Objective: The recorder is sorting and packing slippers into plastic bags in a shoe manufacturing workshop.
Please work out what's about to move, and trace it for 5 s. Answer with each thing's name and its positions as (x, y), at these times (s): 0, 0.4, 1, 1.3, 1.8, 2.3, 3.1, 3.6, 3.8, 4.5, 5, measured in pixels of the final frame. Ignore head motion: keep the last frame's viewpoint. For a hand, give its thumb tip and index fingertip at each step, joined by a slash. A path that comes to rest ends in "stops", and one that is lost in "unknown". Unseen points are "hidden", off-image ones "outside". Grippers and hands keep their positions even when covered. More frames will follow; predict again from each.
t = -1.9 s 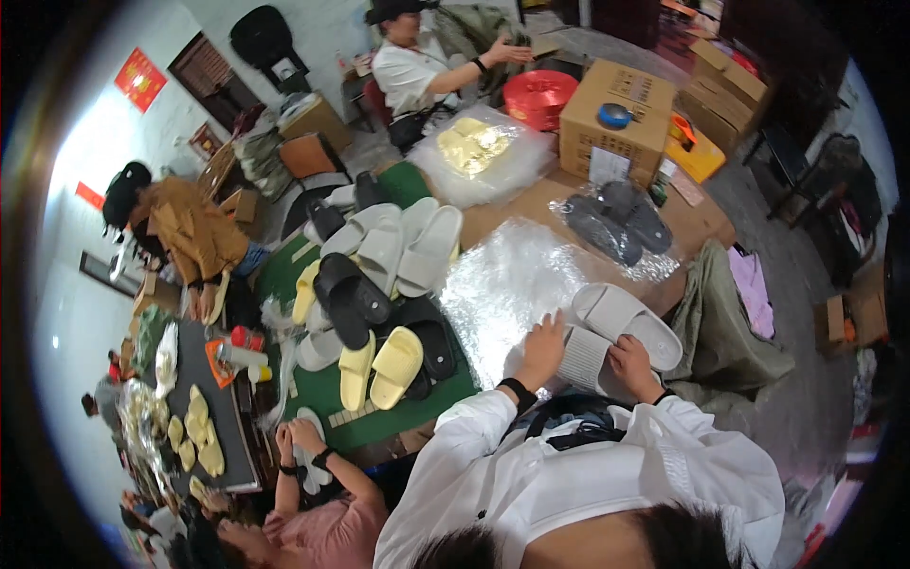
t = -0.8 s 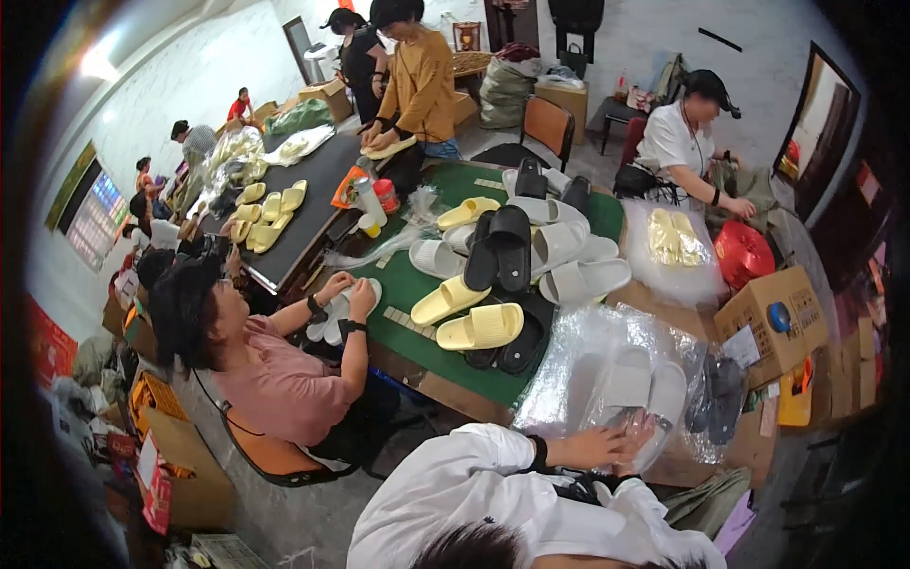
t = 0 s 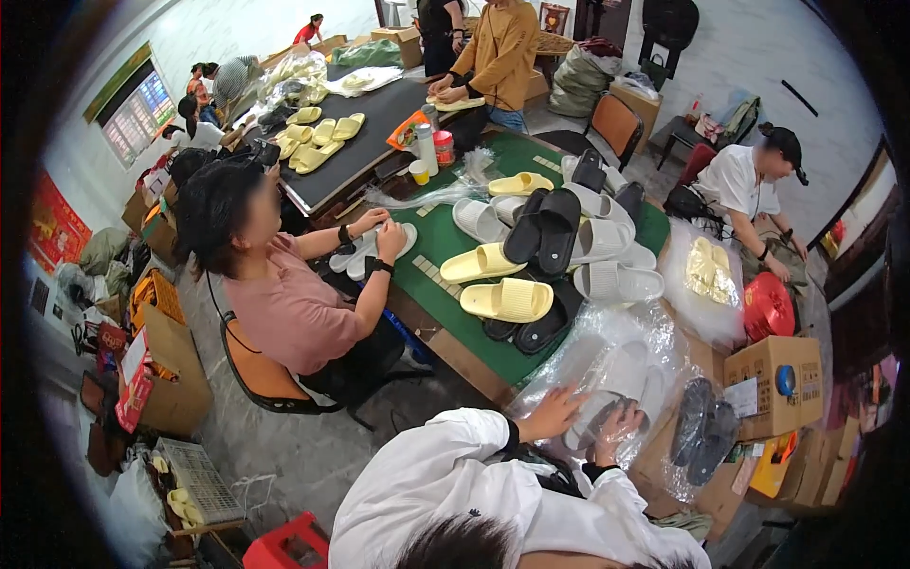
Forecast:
pair of light gray slippers: (623, 391) (614, 388) (604, 377) (609, 375) (634, 357) (658, 353) (625, 359) (600, 396) (605, 399) (598, 391) (589, 394)
clear plastic bag: (614, 373) (601, 375) (603, 373) (609, 375) (623, 357) (652, 354) (619, 362) (602, 385) (609, 389) (598, 383) (599, 389)
left hand: (574, 418)/(591, 393) (567, 404)/(568, 373) (566, 406)/(568, 408) (574, 382)/(578, 382) (606, 354)/(611, 351) (630, 327)/(628, 332) (602, 405)/(608, 402) (543, 417)/(548, 407) (542, 421)/(547, 409) (289, 294)/(298, 287) (348, 241)/(357, 232)
right hand: (617, 409)/(629, 403) (610, 404)/(625, 396) (609, 396)/(629, 381) (592, 424)/(614, 405) (644, 424)/(661, 405) (707, 387)/(712, 379) (648, 412)/(664, 390) (578, 431)/(584, 406) (571, 443)/(573, 416) (567, 433)/(567, 409) (548, 434)/(551, 414)

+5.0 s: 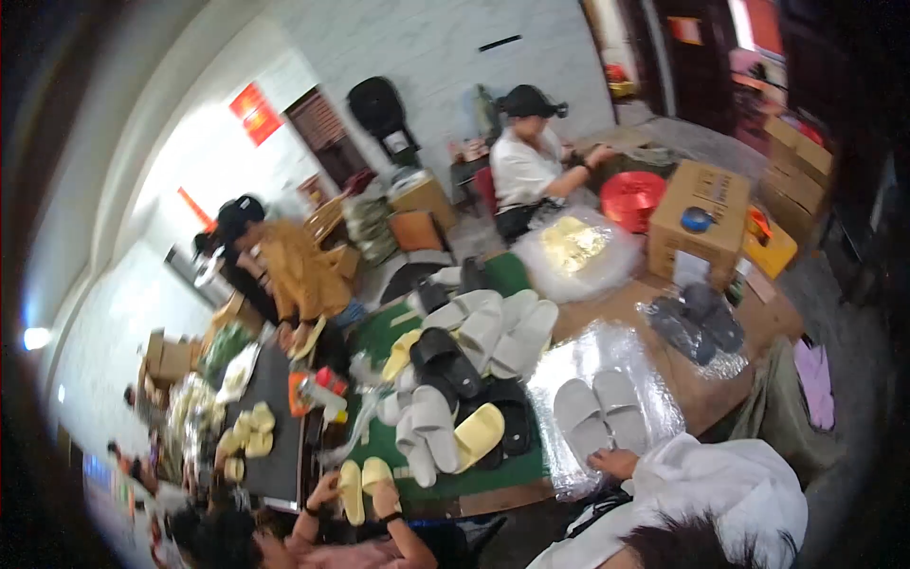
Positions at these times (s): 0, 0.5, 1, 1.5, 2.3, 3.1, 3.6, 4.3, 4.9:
pair of light gray slippers: (600, 415) (595, 419) (627, 380) (656, 312) stops
clear plastic bag: (601, 405) (605, 407) (626, 383) (662, 322) stops
pair of light gray slippers: (427, 432) (427, 432) (427, 432) (427, 432) (427, 432) (438, 434) (420, 422) (370, 373) (505, 457)
pair of yellow slippers: (476, 434) (476, 434) (476, 434) (476, 434) (476, 434) (492, 441) (487, 452) (447, 290) (489, 295)
left hand: (340, 509)/(339, 498) (502, 501)/(507, 498) (636, 495)/(637, 508) (637, 488)/(639, 489) (640, 491)/(642, 476) (447, 437)/(427, 435) (418, 437)/(420, 436) (370, 395)/(369, 395) (507, 459)/(508, 451)
right hand: (606, 470)/(591, 460) (605, 460)/(599, 449) (663, 374)/(658, 359) (688, 342)/(682, 327) (625, 466)/(619, 453) (501, 433)/(512, 420) (506, 432)/(508, 429) (478, 290)/(480, 285) (534, 413)/(533, 402)

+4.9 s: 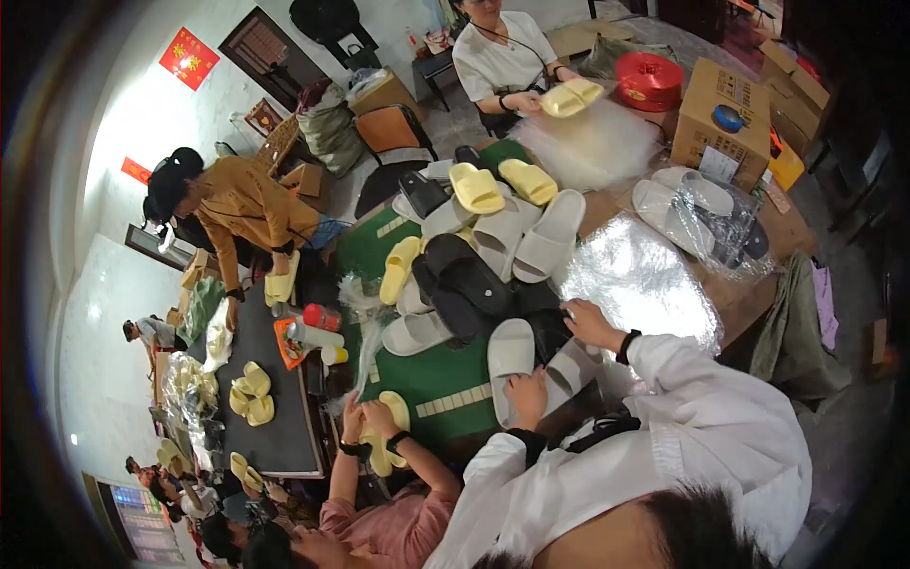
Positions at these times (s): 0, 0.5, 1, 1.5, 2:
pair of light gray slippers: (536, 373) (537, 369) (553, 335) (614, 308) (616, 304)
left hand: (541, 376)/(539, 366) (548, 376)/(539, 361) (556, 343)/(554, 348) (640, 335)/(635, 323) unknown
right hand: (568, 320)/(564, 308) (632, 374)/(630, 341) (627, 370)/(624, 340) (662, 344)/(654, 334) (635, 381)/(629, 374)

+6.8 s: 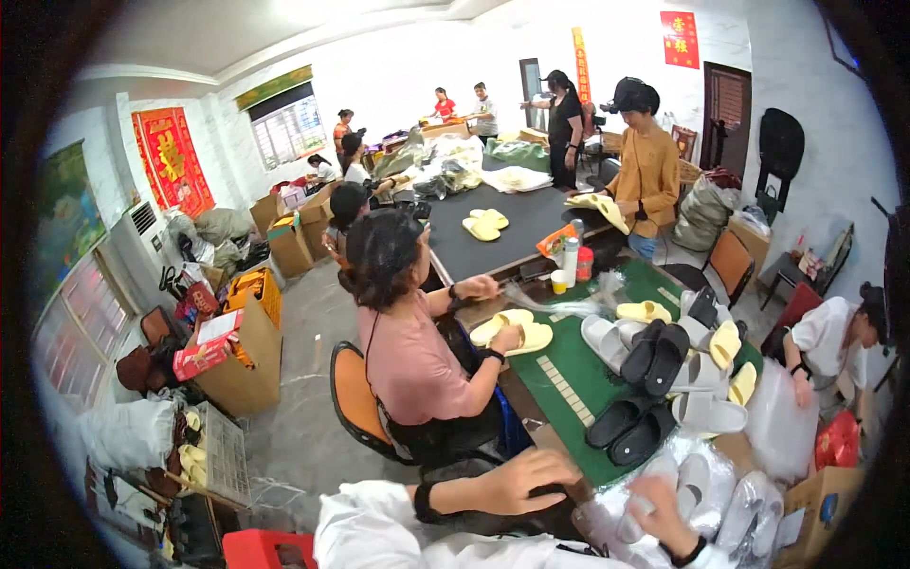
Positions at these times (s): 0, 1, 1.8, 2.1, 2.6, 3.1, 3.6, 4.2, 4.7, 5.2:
pair of light gray slippers: (677, 494) (677, 494) (677, 494) (677, 494) (677, 494) (677, 494) (677, 494) (677, 494) (677, 494) (679, 475)
left hand: (540, 518)/(555, 504) (522, 541)/(534, 542) (548, 534)/(554, 536) (551, 536)/(556, 540) (561, 531)/(564, 530) (552, 529)/(553, 529) (627, 508)/(633, 507) (670, 533)/(673, 526) outside/(718, 558) (630, 533)/(642, 533)
right hand: (632, 520)/(634, 504) (572, 539)/(564, 541) (582, 550)/(574, 550) (582, 553)/(577, 551) (578, 541)/(575, 544) (578, 550)/(579, 545) (560, 509)/(562, 461) (561, 546)/(553, 526) (612, 500)/(604, 491) (679, 493)/(686, 483)

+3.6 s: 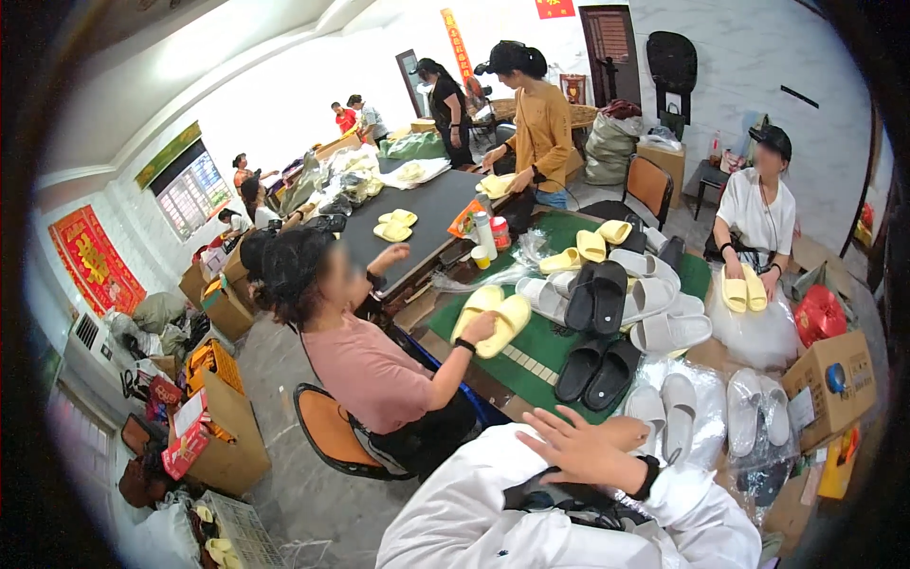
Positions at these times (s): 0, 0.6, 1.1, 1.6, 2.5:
clear plastic bag: (671, 420) (671, 420) (671, 420) (671, 420) (671, 439)
left hand: (624, 451)/(629, 448) (677, 461)/(678, 453) (691, 512)/(737, 470) (636, 473)/(649, 470) (611, 489)/(624, 484)
right hand: (551, 475)/(531, 431) (569, 509)/(551, 494) (607, 447)/(596, 441) (672, 419)/(675, 408) (668, 441)/(672, 429)

